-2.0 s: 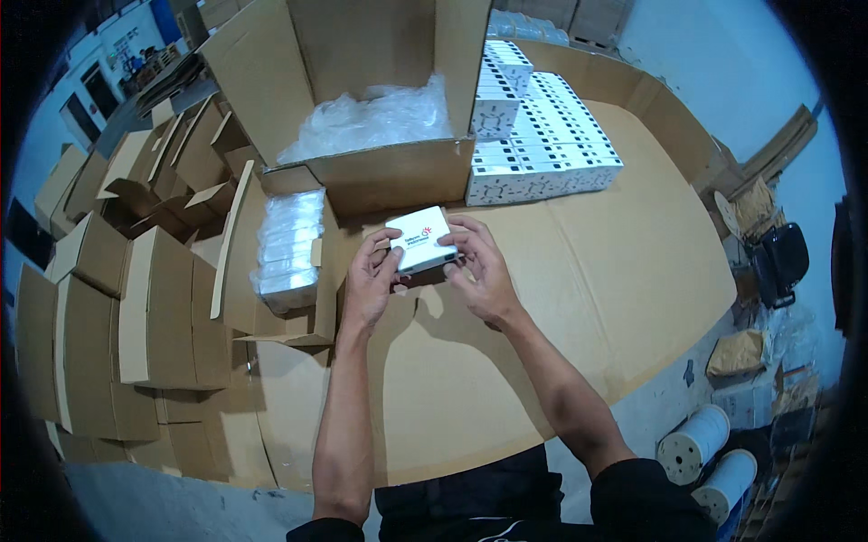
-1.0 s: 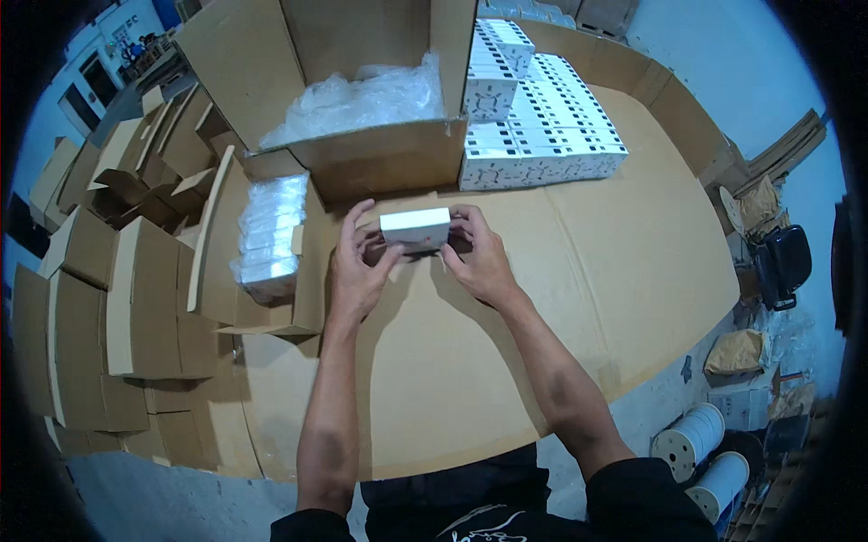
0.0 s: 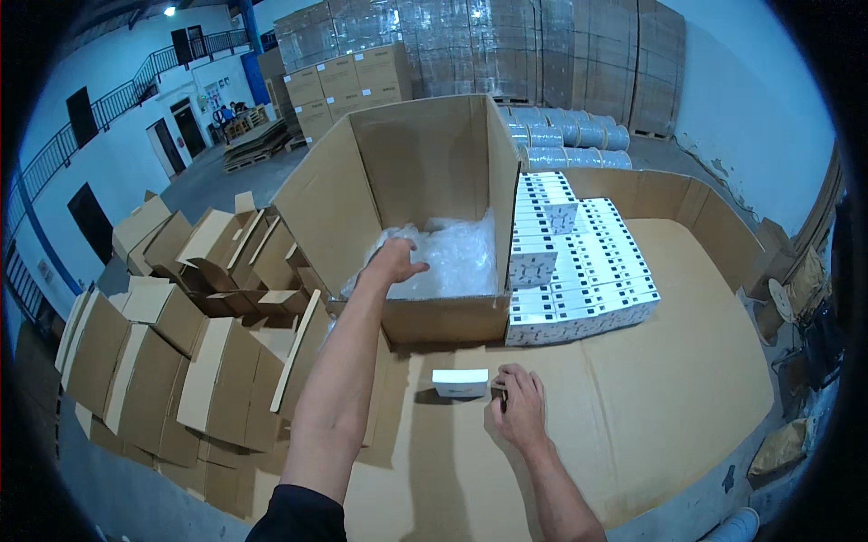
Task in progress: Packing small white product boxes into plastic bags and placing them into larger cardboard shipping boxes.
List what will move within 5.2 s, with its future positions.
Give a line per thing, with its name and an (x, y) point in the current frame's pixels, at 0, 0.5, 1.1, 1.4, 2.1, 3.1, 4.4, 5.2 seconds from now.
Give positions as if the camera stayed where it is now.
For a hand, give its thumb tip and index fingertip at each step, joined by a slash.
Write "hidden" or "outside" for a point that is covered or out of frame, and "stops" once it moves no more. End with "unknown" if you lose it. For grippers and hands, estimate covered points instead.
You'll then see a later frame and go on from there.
clear plastic bag: hidden (403, 223) (453, 388) (471, 419) (454, 427) (463, 466) (463, 428) (449, 430)
left hand: (421, 264)/(414, 247) (398, 208)/(393, 206) (426, 394)/(426, 383) (452, 422)/(451, 412) (411, 401)/(419, 417) (455, 427)/(451, 435) (428, 413)/(438, 424) (423, 410)/(425, 403)
right hand: (501, 401)/(502, 382) (500, 399)/(501, 381) (509, 401)/(501, 394) (492, 411)/(487, 406) (485, 414)/(484, 423) (469, 437)/(474, 440) (490, 406)/(486, 414) (481, 415)/(481, 425)

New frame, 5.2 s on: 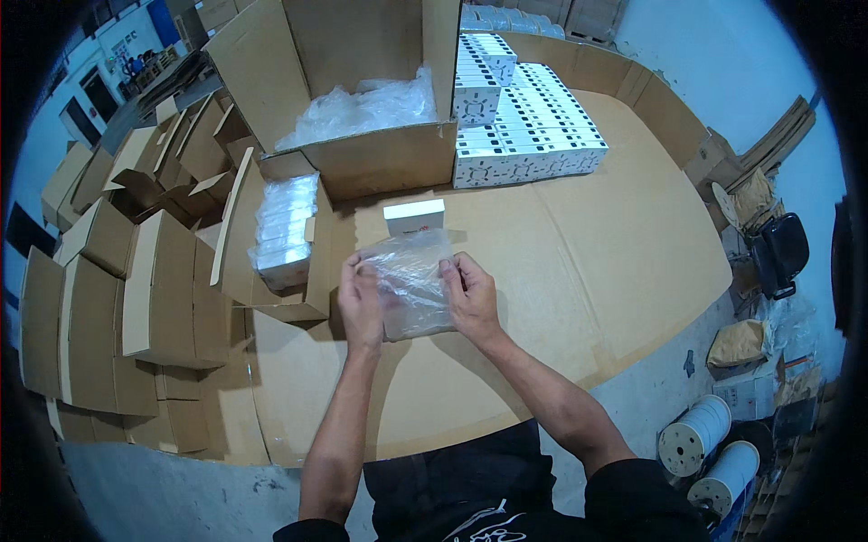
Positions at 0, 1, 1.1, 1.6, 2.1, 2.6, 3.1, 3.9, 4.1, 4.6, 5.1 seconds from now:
clear plastic bag: (410, 285) (426, 274) (428, 274) (432, 272) (430, 272) (419, 276) (418, 286) (421, 279) (424, 273) (422, 266) (418, 267)
left hand: (378, 264)/(378, 260) (436, 295)/(419, 272) (436, 294)/(419, 272) (437, 295)/(421, 276) (434, 295)/(419, 272) (432, 292)/(412, 270) (431, 295)/(415, 269) (441, 309)/(424, 276) (436, 309)/(418, 272) (432, 305)/(415, 276) (426, 304)/(409, 273)
right hand: (442, 262)/(443, 276) (449, 249)/(448, 230) (450, 250)/(451, 231) (452, 257)/(458, 225) (445, 262)/(451, 234) (439, 260)/(444, 250) (424, 273)/(427, 263) (426, 271)/(420, 264) (416, 241)/(414, 239) (452, 225)/(452, 190) (439, 226)/(437, 191)

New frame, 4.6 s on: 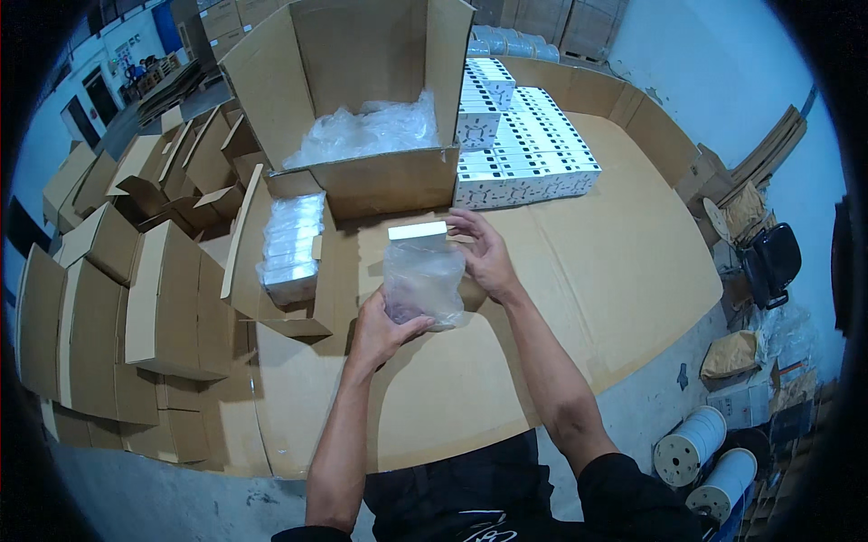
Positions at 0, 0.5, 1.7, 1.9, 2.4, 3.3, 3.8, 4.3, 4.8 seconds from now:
small white product box: (418, 236) (427, 234) (443, 236) (440, 249) (440, 272) (431, 286) (430, 267) (421, 268) (420, 276)
clear plastic bag: (423, 285) (419, 286) (416, 292) (416, 298) (424, 305) (418, 283) (415, 266) (411, 268) (413, 276)
left hand: (432, 322)/(416, 294) (426, 321)/(410, 291) (423, 323)/(408, 295) (423, 321)/(407, 294) (406, 293)/(406, 283) (386, 266)/(394, 266) (375, 258)/(389, 253) (396, 262)/(393, 249) (397, 267)/(395, 262)
right hand: (452, 246)/(453, 212) (439, 247)/(438, 213) (462, 237)/(470, 227) (459, 242)/(464, 232) (449, 253)/(453, 244) (434, 251)/(423, 252) (446, 241)/(428, 235) (427, 275)/(423, 234) (438, 262)/(438, 261)

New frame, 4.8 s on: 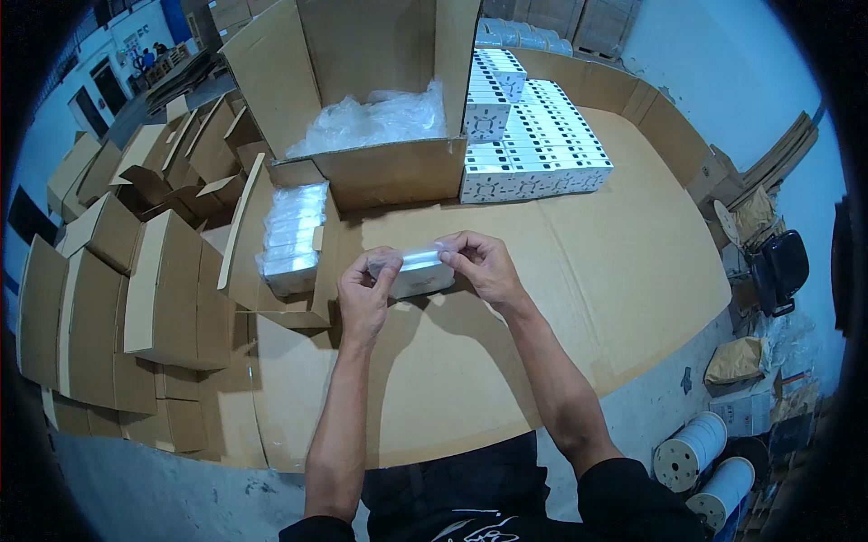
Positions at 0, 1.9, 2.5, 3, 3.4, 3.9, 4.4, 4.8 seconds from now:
small white product box: (419, 272) (422, 272) (373, 210) (286, 264) (280, 281) (285, 287) stops
clear plastic bag: (416, 270) (422, 272) (368, 209) (283, 264) (279, 280) (285, 286) stops
left hand: (400, 260)/(398, 255) (426, 270)/(410, 241) (412, 349)/(396, 319) (412, 344)/(402, 318) (419, 345)/(407, 314) (418, 353)/(409, 332) (404, 335)/(397, 309) (403, 284)/(398, 263)
right hand: (443, 256)/(443, 255) (447, 264)/(437, 245) (420, 224)/(416, 203) (342, 264)/(330, 241) (319, 274)/(315, 260) (318, 280)/(319, 275) (410, 253)/(400, 207) (535, 144)/(534, 114)

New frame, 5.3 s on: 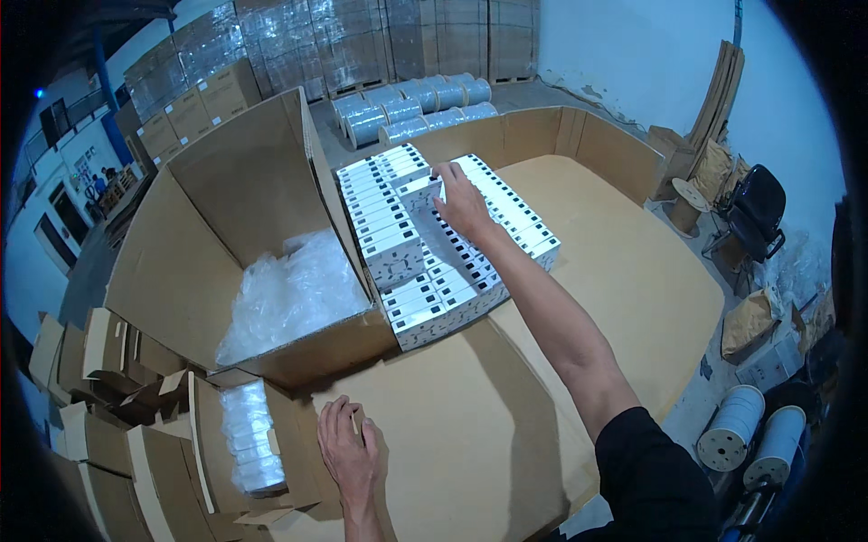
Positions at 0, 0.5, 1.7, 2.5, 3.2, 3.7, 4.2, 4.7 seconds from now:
small white product box: (422, 194) (442, 206) (368, 419) (371, 431) stops
clear plastic bag: hidden hidden hidden hidden hidden (215, 276) (401, 462) (401, 480)
left hand: (365, 424)/(357, 410) (367, 423)/(358, 408) (363, 432)/(335, 401) (323, 430)/(307, 408) (254, 304)/(247, 300) (215, 297)/(207, 293) (388, 481)/(380, 472) (365, 486)/(373, 478)
right hand: (439, 200)/(435, 170) (461, 208)/(457, 189) (402, 417)/(402, 391) (426, 421)/(406, 380) (432, 412)/(414, 382) (430, 398)/(423, 377) (437, 451)/(431, 443) (423, 463)/(421, 464)

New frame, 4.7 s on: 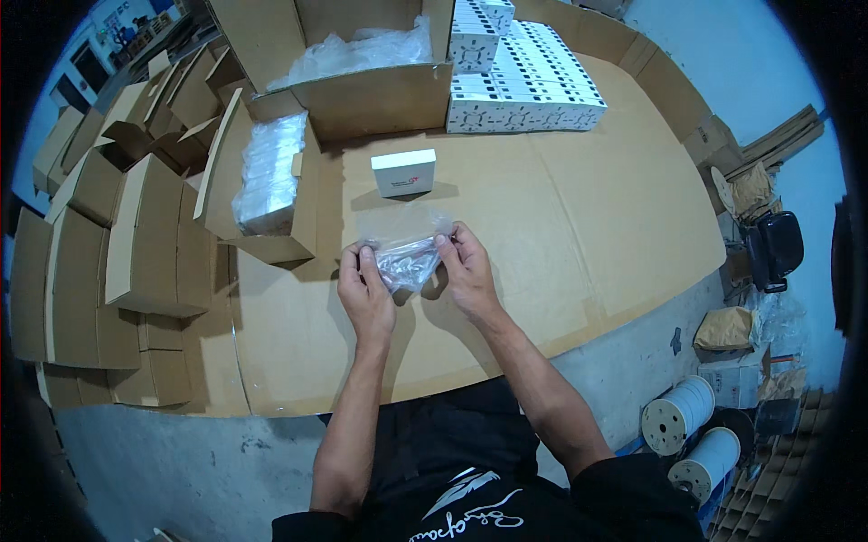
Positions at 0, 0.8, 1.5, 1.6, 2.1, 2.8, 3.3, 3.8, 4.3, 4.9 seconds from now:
clear plastic bag: (406, 252) (417, 252) (424, 262) (420, 259) (425, 250) (423, 265) (425, 258) (413, 263) (410, 258) (415, 242)
left hand: (368, 249)/(376, 246) (372, 239)/(381, 244) (376, 230)/(387, 244) (369, 230)/(381, 244) (374, 238)/(379, 236) (376, 239)/(388, 257) (425, 274)/(404, 245) (429, 271)/(403, 249) (427, 262)/(401, 236) (426, 260)/(398, 236)
right hand: (435, 237)/(431, 241) (450, 216)/(448, 233) (472, 215)/(460, 234) (477, 212)/(463, 229) (455, 229)/(449, 239) (469, 224)/(458, 249) (479, 203)/(480, 199) (412, 229)/(407, 208) (412, 229)/(413, 217) (416, 230)/(424, 219)

